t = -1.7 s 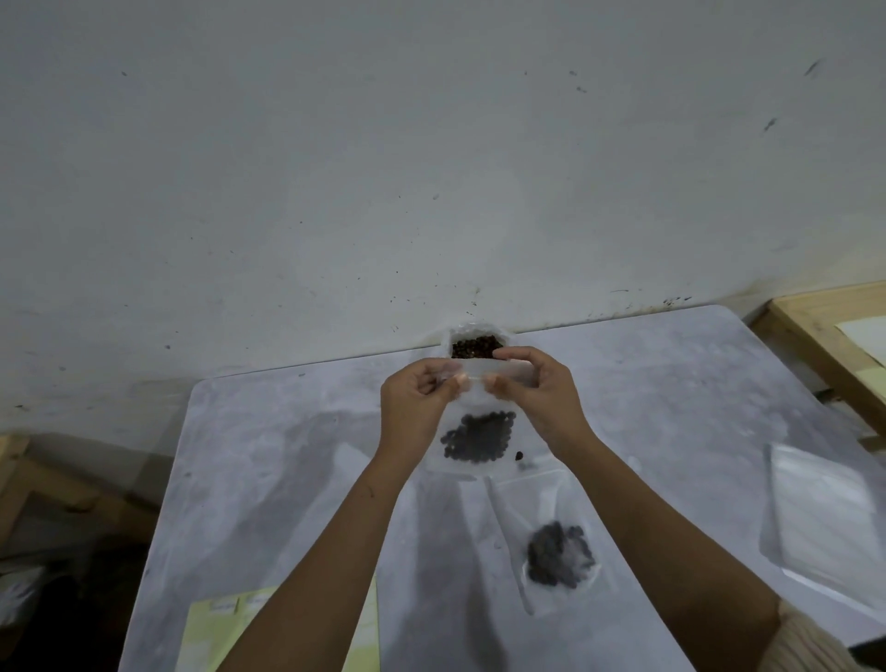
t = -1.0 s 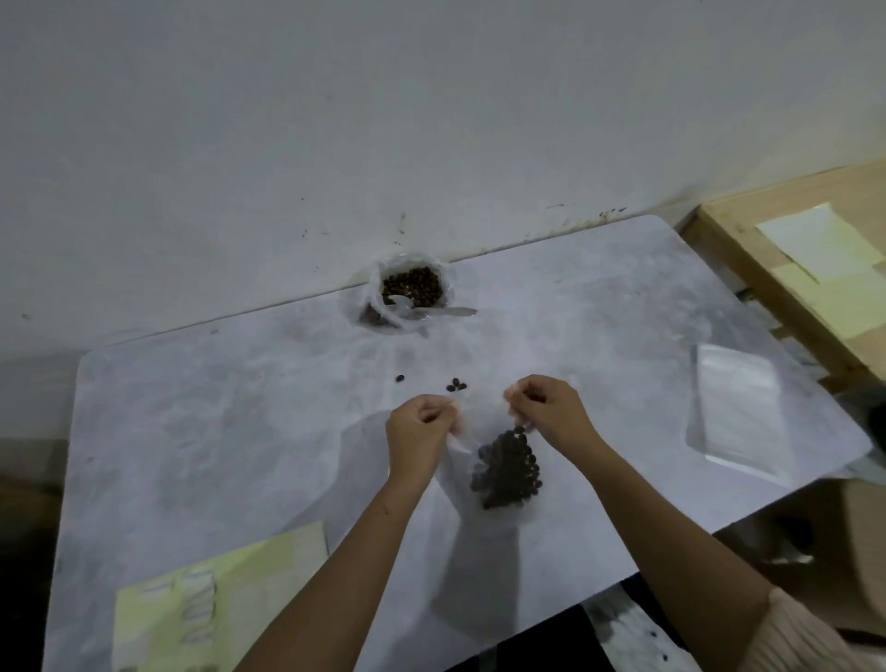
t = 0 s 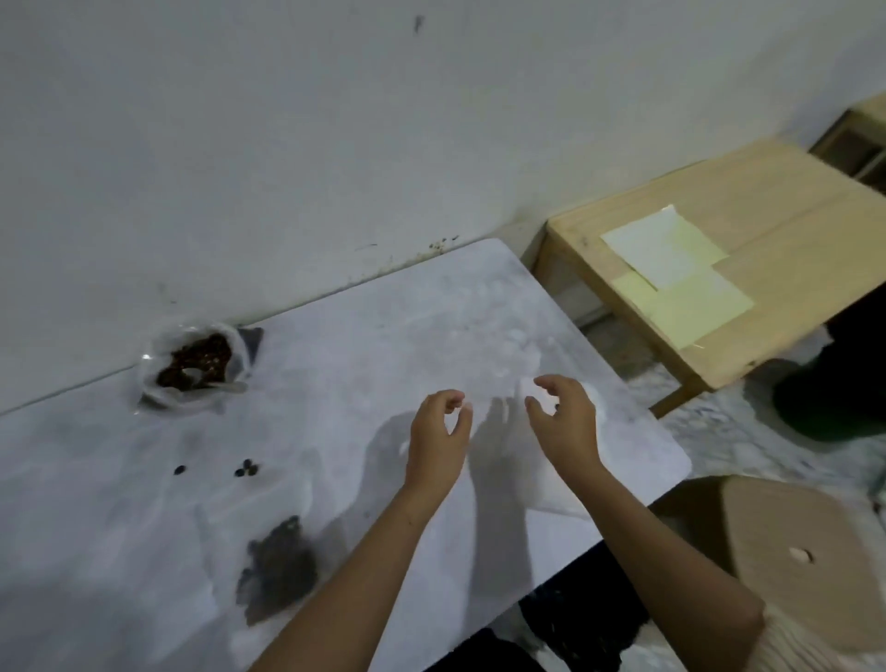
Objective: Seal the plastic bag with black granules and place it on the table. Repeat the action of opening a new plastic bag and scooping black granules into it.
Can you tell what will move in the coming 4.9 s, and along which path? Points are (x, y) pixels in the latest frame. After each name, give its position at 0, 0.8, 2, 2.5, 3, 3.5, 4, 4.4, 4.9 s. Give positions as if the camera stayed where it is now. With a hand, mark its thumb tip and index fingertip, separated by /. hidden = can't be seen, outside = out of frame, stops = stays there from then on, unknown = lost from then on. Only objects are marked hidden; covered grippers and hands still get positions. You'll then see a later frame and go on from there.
clear plastic zip bag: (543, 457) (590, 427) (284, 361) outside outside outside outside (22, 452) (61, 444)
left hand: (467, 404)/(467, 397) (558, 418)/(536, 382) (256, 353)/(262, 337) outside (56, 398)/(29, 393) (78, 407)/(67, 410) (92, 429)/(98, 434) (102, 441)/(98, 443) (124, 441)/(136, 447)
right hand: (529, 396)/(535, 380) (603, 383)/(609, 372) (282, 289)/(277, 291) outside (60, 365)/(49, 373) (94, 391)/(87, 393) (140, 413)/(133, 423) (122, 443)/(112, 455) (175, 435)/(168, 448)

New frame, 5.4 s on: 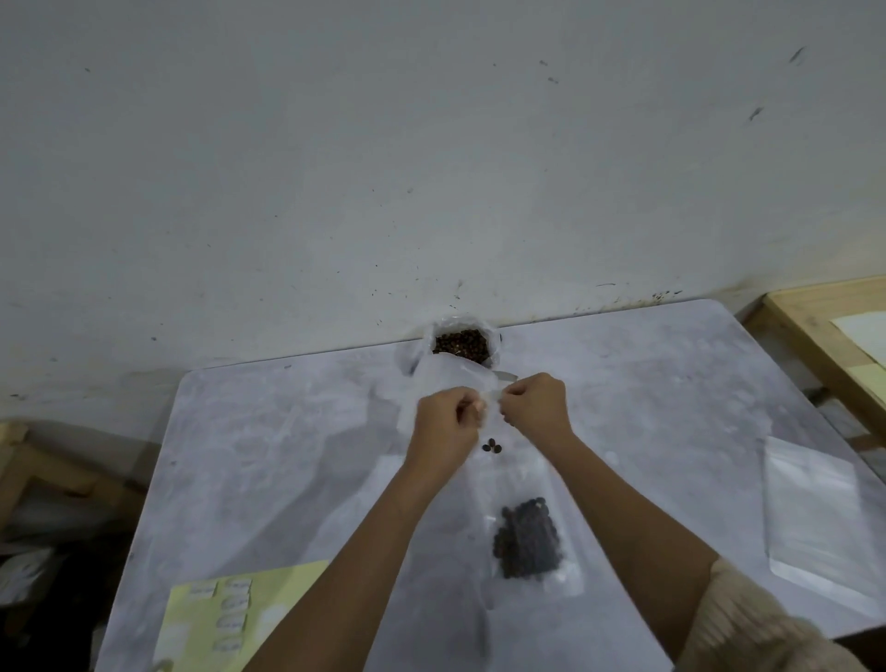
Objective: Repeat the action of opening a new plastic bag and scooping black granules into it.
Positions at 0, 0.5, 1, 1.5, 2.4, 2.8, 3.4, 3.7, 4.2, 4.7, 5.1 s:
clear plastic zip bag: (450, 382) (449, 377) (462, 393) (451, 394) (429, 386) (435, 380) (452, 372) (449, 370) (446, 375) (447, 375) (440, 376)
metal spoon: hidden hidden hidden hidden (475, 361) (476, 346) (499, 331) (494, 359) (486, 344) (511, 338) (505, 316)
left hand: (470, 404)/(482, 411) (476, 394)/(480, 395) (501, 441)/(464, 338) (481, 422)/(458, 337) (457, 409)/(425, 344) (462, 403)/(427, 343) (476, 392)/(451, 341) (470, 394)/(451, 342) (468, 400)/(449, 347) (466, 398)/(442, 342) (457, 399)/(433, 343)
right hand: (514, 407)/(510, 422) (504, 397)/(485, 401) (478, 385)/(459, 388) (449, 387)/(447, 389) (504, 359)/(507, 349) (485, 342)/(481, 343) (513, 338)/(499, 338) (521, 354)/(506, 358) (512, 347)/(500, 346) (548, 333)/(535, 336) (540, 324)/(524, 322)

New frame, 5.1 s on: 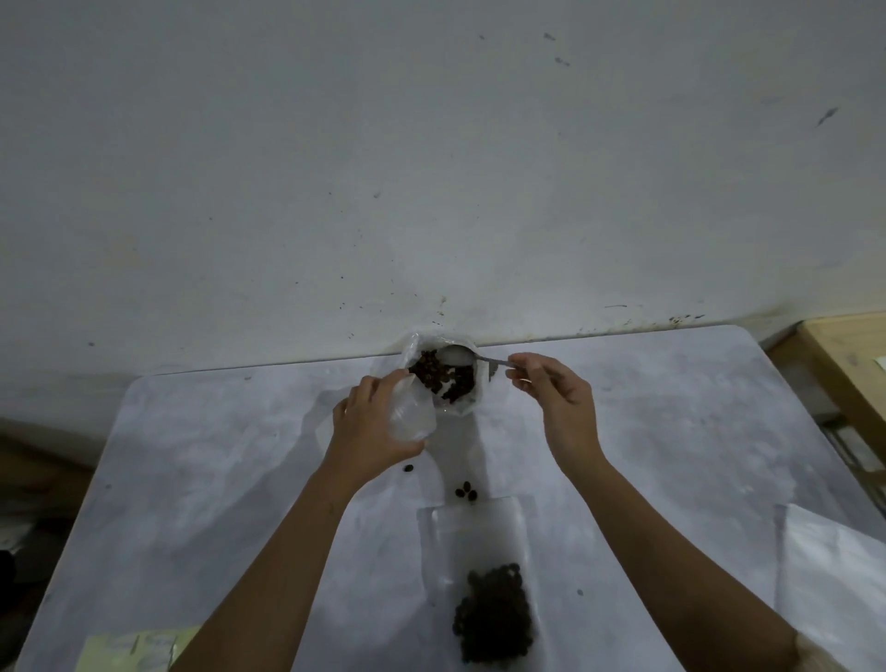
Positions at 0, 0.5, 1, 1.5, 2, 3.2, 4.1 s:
metal spoon: (485, 359) (460, 381) (469, 383) (474, 405) (475, 367) (453, 385) (470, 393)
left hand: (429, 440)/(406, 370) (430, 437)/(414, 372) (429, 439)/(411, 374) (445, 449)/(420, 381) (431, 443)/(408, 376) stops
right hand: (530, 364)/(511, 361) (491, 383)/(479, 379) (515, 385)/(501, 382) (522, 390)/(505, 392) (500, 387)/(489, 374) (487, 391)/(473, 383) (525, 389)/(507, 390)

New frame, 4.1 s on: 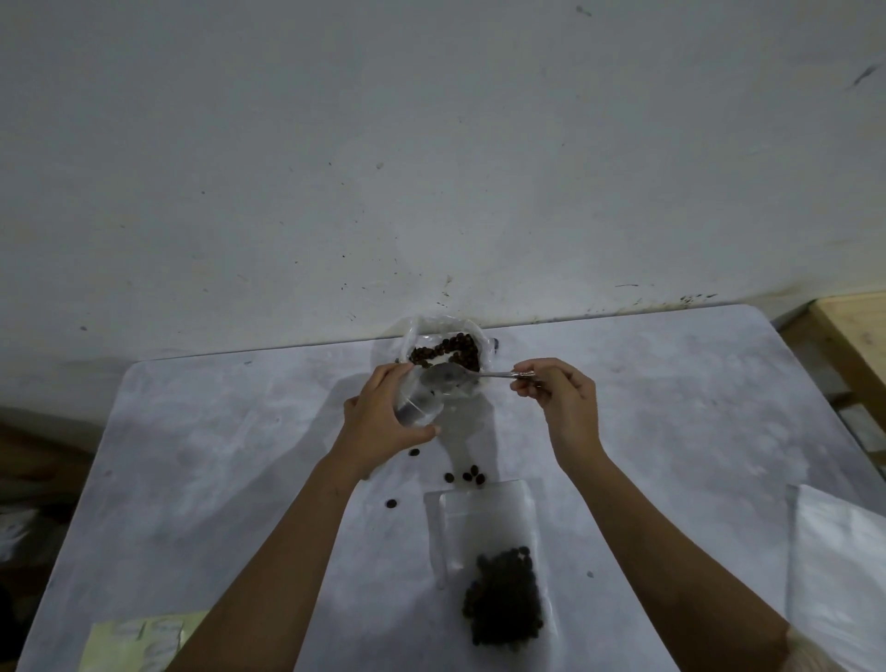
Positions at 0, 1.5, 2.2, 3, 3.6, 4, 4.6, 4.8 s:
clear plastic zip bag: (417, 399) (411, 399) (417, 453) (480, 511) (495, 574) stops
clear plastic zip bag: (840, 575) (840, 575) (840, 575) (840, 575) (840, 575) (840, 575) (805, 557) (809, 566)
metal spoon: (480, 374) hidden hidden (446, 381) stops
left hand: (442, 425)/(415, 360) (442, 394)/(420, 338) (392, 398)/(387, 371) (451, 442)/(452, 415) (463, 507)/(453, 488) (574, 473)/(567, 456) (853, 597)/(811, 519) (881, 615)/(812, 523)
right hand: (535, 370)/(517, 371) (444, 372)/(433, 347) (449, 399)/(456, 395) (497, 436)/(496, 453) (499, 507)/(512, 478) (635, 475)/(632, 457) (874, 557)/outside outside

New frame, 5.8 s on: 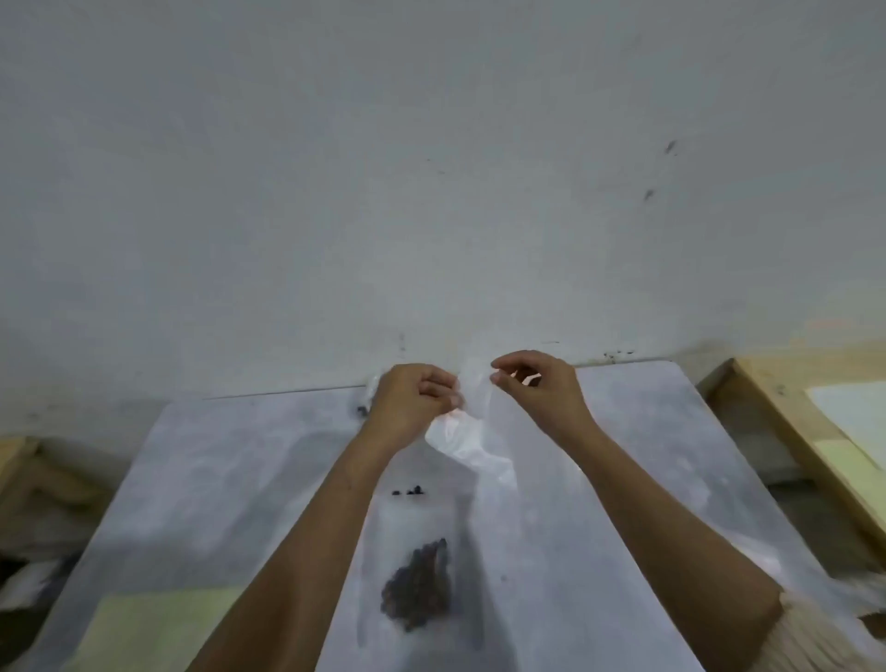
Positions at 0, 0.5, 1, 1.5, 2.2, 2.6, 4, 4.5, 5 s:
clear plastic zip bag: (473, 423) (295, 431) (303, 431) (327, 433) (316, 427) (343, 415) (346, 420) (359, 416) (358, 409)
left hand: (454, 403)/(458, 389) (297, 403)/(295, 392) (327, 419)/(310, 409) (337, 422)/(337, 420) (353, 428)/(359, 432) (348, 425)/(354, 427) (359, 433)/(359, 452) (342, 421)/(343, 408) (311, 408)/(310, 400)
right hand: (493, 377)/(492, 370) (302, 377)/(315, 389) (317, 387)/(327, 396) (361, 403)/(352, 412) (383, 423)/(375, 426) (377, 425)/(376, 434) (392, 432)/(385, 449) (402, 407)/(391, 418) (422, 396)/(414, 412)

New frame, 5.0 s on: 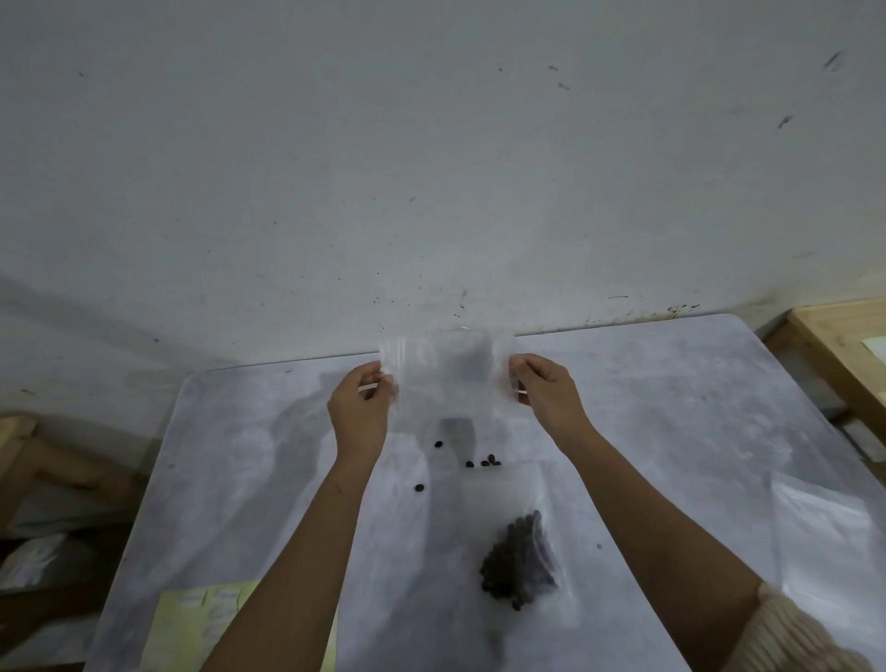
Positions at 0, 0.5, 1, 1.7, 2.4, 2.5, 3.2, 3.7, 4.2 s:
clear plastic zip bag: (447, 377) (456, 371) (444, 364) (455, 373) (454, 368) (459, 369) (457, 373) (436, 392) (454, 381)
metal spoon: hidden hidden hidden hidden hidden hidden hidden (483, 386) (477, 358)
left hand: (386, 376)/(383, 367) (403, 373)/(403, 359) (429, 356)/(424, 345) (452, 358)/(453, 355) (439, 348)/(446, 349) (454, 348)/(456, 346) (485, 411)/(457, 321) (457, 426)/(432, 351) (477, 408)/(449, 348)
right hand: (516, 360)/(504, 378) (515, 358)/(504, 360) (453, 335)/(462, 343) (474, 351)/(466, 366) (475, 366)/(459, 362) (480, 363)/(458, 363) (459, 389)/(457, 371) (509, 368)/(513, 362) (491, 357)/(487, 356)

